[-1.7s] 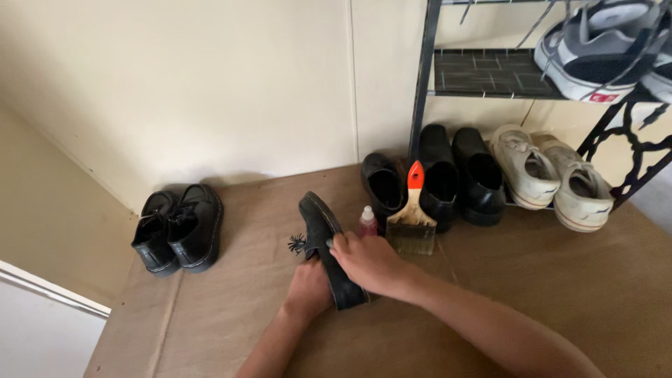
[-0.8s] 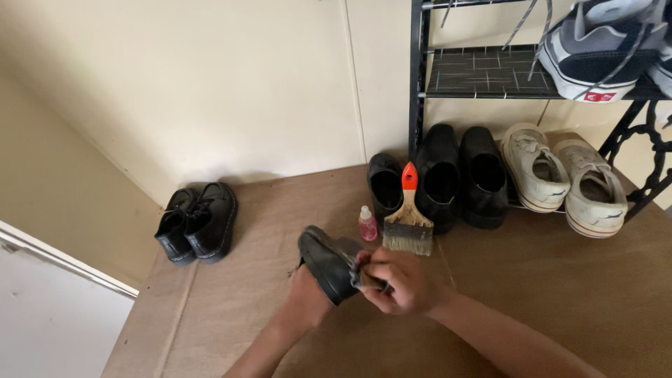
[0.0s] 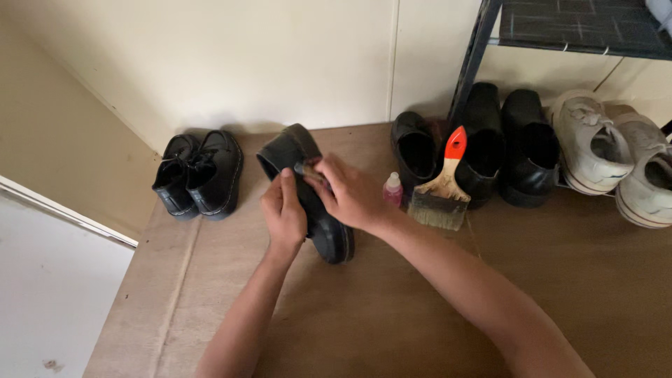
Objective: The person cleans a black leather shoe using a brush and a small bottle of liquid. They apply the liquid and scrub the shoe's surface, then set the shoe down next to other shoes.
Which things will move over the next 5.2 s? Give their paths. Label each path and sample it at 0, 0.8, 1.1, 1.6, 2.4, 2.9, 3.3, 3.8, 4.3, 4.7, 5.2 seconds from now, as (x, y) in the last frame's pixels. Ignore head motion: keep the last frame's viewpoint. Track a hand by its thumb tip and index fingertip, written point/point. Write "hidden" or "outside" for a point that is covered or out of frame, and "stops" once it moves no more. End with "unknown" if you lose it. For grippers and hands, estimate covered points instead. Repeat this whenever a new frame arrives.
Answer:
black tassel loafer: (310, 195) (298, 203) (309, 163) (349, 135) (360, 168) (366, 158) (367, 158) (377, 160) (379, 156) (378, 151) (377, 159)
dirty multicolored rag: (310, 172) (357, 266) (450, 241) (469, 237) (443, 243) (436, 244) (436, 244) (444, 237) (441, 237) (441, 244) (477, 251)
small pink spray bottle: (393, 190) (393, 190) (393, 190) (393, 190) (393, 190) (397, 193) (398, 204) (400, 216) (396, 207) (397, 203) (453, 222)
left hand: (286, 173)/(303, 184) (293, 179)/(289, 176) (333, 194)/(314, 197) (338, 145)/(344, 142) (341, 173)/(356, 165) (407, 209)/(403, 168) (405, 200)/(397, 181) (415, 206)/(409, 190) (406, 196)/(404, 173) (408, 195)/(402, 172) (451, 227)/(455, 209)
right hand: (306, 180)/(317, 171) (359, 278)/(363, 271) (439, 246)/(441, 231) (458, 242)/(462, 227) (440, 256)/(437, 236) (434, 258)/(431, 234) (434, 258)/(430, 237) (441, 249)/(439, 229) (440, 249)/(435, 231) (440, 253)/(435, 234) (454, 255)/(459, 216)

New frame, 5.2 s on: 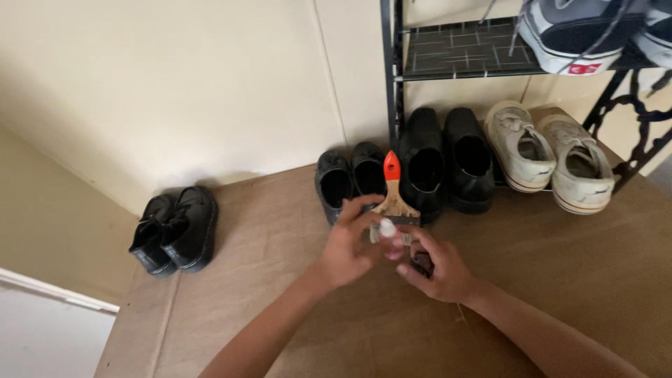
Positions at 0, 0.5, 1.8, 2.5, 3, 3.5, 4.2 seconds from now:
dirty multicolored rag: (421, 262) (416, 258) (314, 283) (306, 277) (307, 276) (323, 247) (315, 249)
small pink spray bottle: (391, 239) (406, 245) stops
black lace-up leather shoe: (191, 228) (191, 228) (191, 228) (180, 229) (208, 249) (301, 277) (306, 281)
left hand: (386, 244)/(385, 227) (367, 247)/(362, 234) (261, 252)/(252, 238) (183, 260)/(186, 241) (231, 256)/(237, 242) (292, 283)/(300, 275) (297, 275)/(290, 233)
right hand: (402, 270)/(399, 233) (395, 258)/(407, 236) (301, 291)/(291, 258) (301, 288)/(285, 265) (303, 288)/(285, 261) (311, 246)/(307, 232) (305, 250)/(302, 230)

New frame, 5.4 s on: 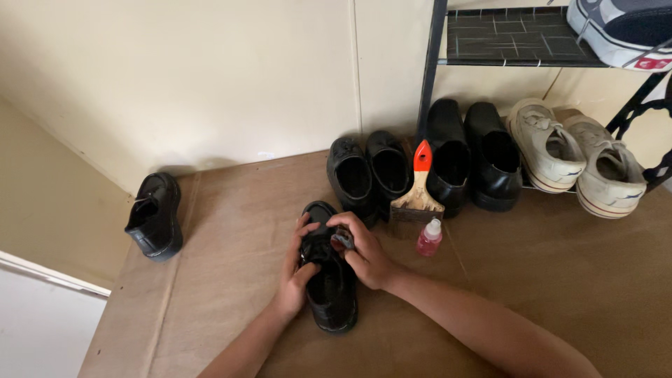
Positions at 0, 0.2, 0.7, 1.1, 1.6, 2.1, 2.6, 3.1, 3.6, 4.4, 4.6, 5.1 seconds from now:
dirty multicolored rag: (343, 239) (346, 246) (352, 268) (344, 270) (336, 276) (335, 294) (345, 274) (426, 321) (456, 311) stops
black lace-up leather shoe: (328, 269) (326, 265) (333, 283) (330, 289) (328, 290) (328, 291) (330, 292) (330, 290) (333, 290) (334, 293) stops
paintbrush with orange-tipped handle: (418, 191) (418, 191) (418, 191) (418, 191) (418, 191) (418, 191) (418, 191) (418, 191) (418, 191) (410, 193) (404, 196) (397, 239)
left hand: (314, 270)/(316, 225) (308, 270)/(314, 231) (315, 285)/(320, 262) (312, 286)/(315, 252) (316, 288)/(323, 248) (314, 289)/(323, 252) stops
right hand: (349, 251)/(332, 225) (351, 262)/(345, 227) (352, 274)/(355, 261) (349, 275)/(346, 256) (357, 272)/(349, 260) (355, 295)/(342, 285) (357, 278)/(345, 262) (403, 291)/(411, 272) (427, 239)/(436, 213) (412, 195)/(424, 185) (407, 210)/(413, 192) (392, 264)/(398, 249)

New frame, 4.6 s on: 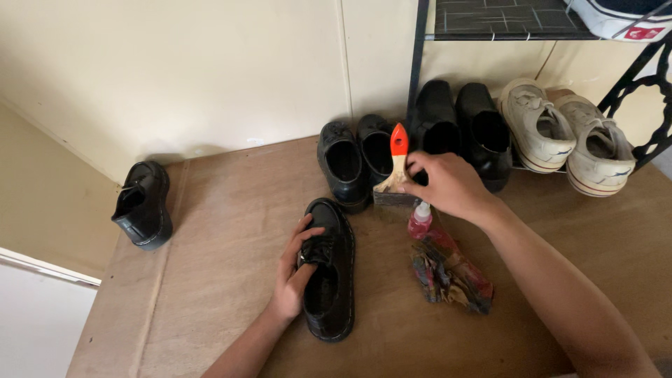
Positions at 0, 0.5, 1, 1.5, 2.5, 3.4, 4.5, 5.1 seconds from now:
paintbrush with orange-tipped handle: (398, 175) (391, 215) (378, 283) (376, 264) (387, 243) (384, 231) (383, 227) (387, 240)
right hand: (401, 186)/(407, 169) (387, 235)/(393, 221) (367, 319)/(344, 296) (364, 296)/(347, 277) (359, 271)/(347, 246) (354, 237)/(349, 215) (353, 239)/(352, 227) (356, 264)/(349, 252)

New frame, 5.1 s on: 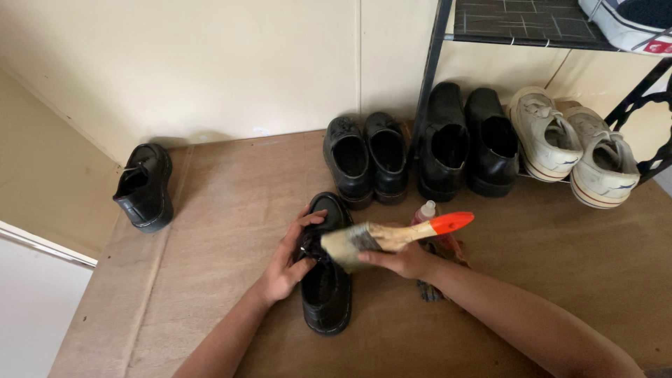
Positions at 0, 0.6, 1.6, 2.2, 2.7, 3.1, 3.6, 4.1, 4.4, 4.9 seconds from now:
paintbrush with orange-tipped handle: (391, 237) (388, 243) (381, 244) (384, 286) (385, 261) (391, 252) (389, 226) (388, 234) (390, 225) (387, 234)
right hand: (359, 259)/(353, 247) (356, 249)/(350, 226) (354, 241)/(348, 217) (364, 291)/(343, 258) (352, 262)/(344, 238) (356, 260)/(348, 238) (362, 236)/(357, 225) (364, 251)/(355, 240) (363, 234)/(358, 221) (360, 255)/(355, 239)

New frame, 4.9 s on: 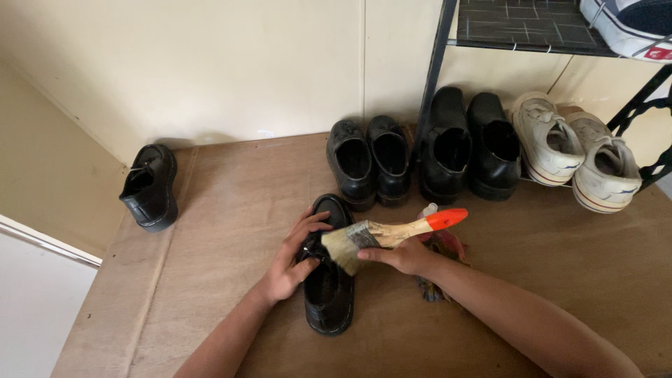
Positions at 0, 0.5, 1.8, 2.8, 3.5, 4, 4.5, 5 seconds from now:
right hand: (362, 255)/(356, 241) (366, 246)/(360, 231) (363, 243)/(359, 229) (366, 257)/(358, 241) (360, 247)/(353, 230) (362, 255)/(356, 245) (366, 258)/(359, 248) (364, 237)/(359, 226)

